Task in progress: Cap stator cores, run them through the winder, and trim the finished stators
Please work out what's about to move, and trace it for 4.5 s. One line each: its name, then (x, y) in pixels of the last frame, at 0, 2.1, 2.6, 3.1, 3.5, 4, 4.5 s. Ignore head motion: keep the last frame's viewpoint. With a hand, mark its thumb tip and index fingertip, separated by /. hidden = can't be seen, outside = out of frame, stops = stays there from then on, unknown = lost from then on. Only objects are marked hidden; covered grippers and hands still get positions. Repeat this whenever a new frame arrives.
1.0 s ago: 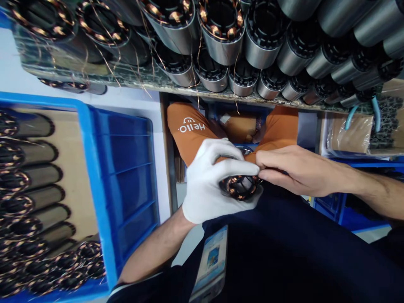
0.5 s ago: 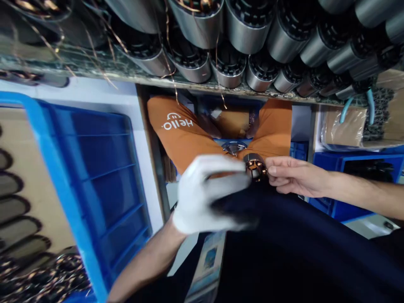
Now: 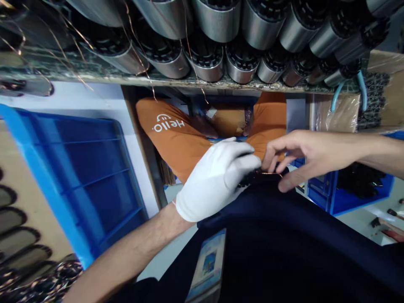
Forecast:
copper-wound stator: (251, 176) hidden hidden (229, 162) (187, 167) (174, 160) (199, 152)
right hand: (272, 192)/(266, 174) (246, 183)/(238, 176) unknown

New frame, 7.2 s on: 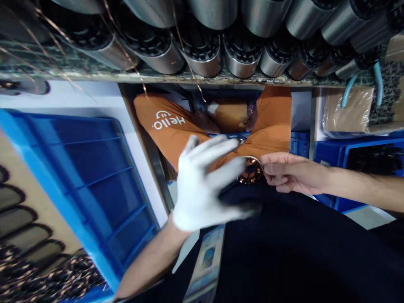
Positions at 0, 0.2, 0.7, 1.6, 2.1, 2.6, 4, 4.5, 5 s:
copper-wound stator: (250, 170) (250, 179) (259, 172) (267, 156) (252, 156) (209, 169) (227, 162) (219, 161) (225, 159)
blue-handled wire cutters: (362, 81) (362, 81) (362, 81) (362, 81) (318, 116) (259, 162) (257, 138) (267, 161) (267, 164)
right hand: (262, 168)/(276, 174) (260, 179)/(291, 179) (269, 179)/(292, 179) (324, 106)/(366, 67) unknown

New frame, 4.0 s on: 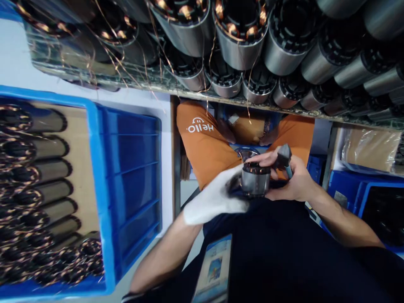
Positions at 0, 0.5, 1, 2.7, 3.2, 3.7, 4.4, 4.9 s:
copper-wound stator: (255, 179) (250, 175) (255, 174) (252, 201) (81, 212) (72, 229) (76, 233) (76, 233)
blue-handled wire cutters: (285, 162) (291, 186) (290, 189) (264, 174) (256, 172) (248, 171) (274, 171) (266, 167)
copper-wound stator: hidden hidden hidden hidden hidden outside outside (205, 149)
left hand: (254, 206)/(257, 182) (269, 194)/(262, 177) (271, 190)/(265, 177) (248, 215)/(251, 186) (57, 229)/(87, 209) (51, 236)/(88, 211) outside (222, 162)/(188, 139)
right hand: (258, 199)/(257, 167) (298, 187)/(268, 173) (294, 187)/(268, 172) (268, 190)/(264, 191) unknown

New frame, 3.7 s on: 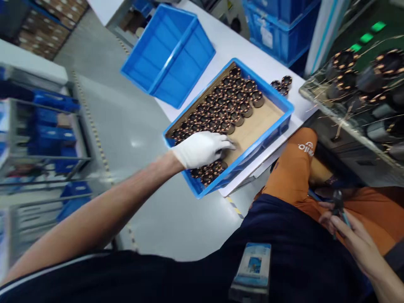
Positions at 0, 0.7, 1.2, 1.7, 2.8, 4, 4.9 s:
blue-handled wire cutters: (340, 209) (360, 229) (355, 220) (374, 220) (398, 214) (401, 259) (399, 257)
copper-wound stator: (344, 64) (374, 74) (345, 172) (326, 191) (354, 208) (354, 220) (354, 221)
left hand: (224, 149)/(235, 149) (389, 85)/(382, 76) (373, 193)/(354, 163) (354, 212)/(362, 186) (348, 220)/(357, 187) (360, 234)/(365, 220) (358, 231)/(361, 220)
right hand: (331, 215)/(322, 208) (355, 233)/(339, 220) (347, 221)/(339, 207) (361, 223)/(357, 196) (361, 226)/(357, 200) (395, 255)/(372, 218) (399, 257)/(372, 217)

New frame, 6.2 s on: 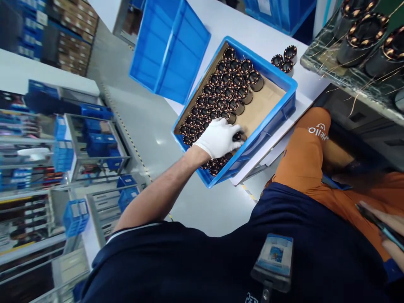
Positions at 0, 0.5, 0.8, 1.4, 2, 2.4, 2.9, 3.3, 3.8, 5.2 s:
blue-handled wire cutters: hidden (357, 222) (352, 225) (382, 232) outside (387, 193) outside outside outside hidden
copper-wound stator: (238, 137) (237, 141) (237, 144) (235, 150) (235, 150) (235, 150) hidden hidden hidden hidden
copper-wound stator: hidden outside outside outside (364, 188) (358, 172) (386, 201) (386, 209) (382, 212) (382, 203)

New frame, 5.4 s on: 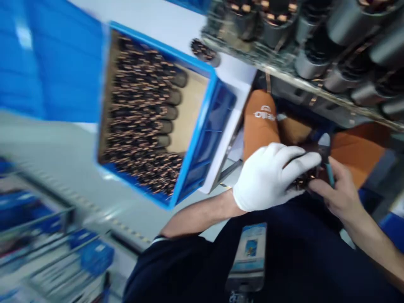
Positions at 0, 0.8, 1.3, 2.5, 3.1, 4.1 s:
blue-handled wire cutters: (326, 160) (307, 167) (299, 170) (342, 186) (312, 154) (354, 206)
copper-wound stator: (306, 173) (166, 145) hidden hidden hidden hidden
copper-wound stator: (353, 16) (353, 16) (353, 16) (303, 169) (298, 168) (309, 177)
left hand: (304, 183)/(314, 157) (172, 144)/(173, 139) (195, 124)/(182, 91) (330, 183)/(331, 160) (311, 178)/(321, 159) (325, 200)/(326, 185)

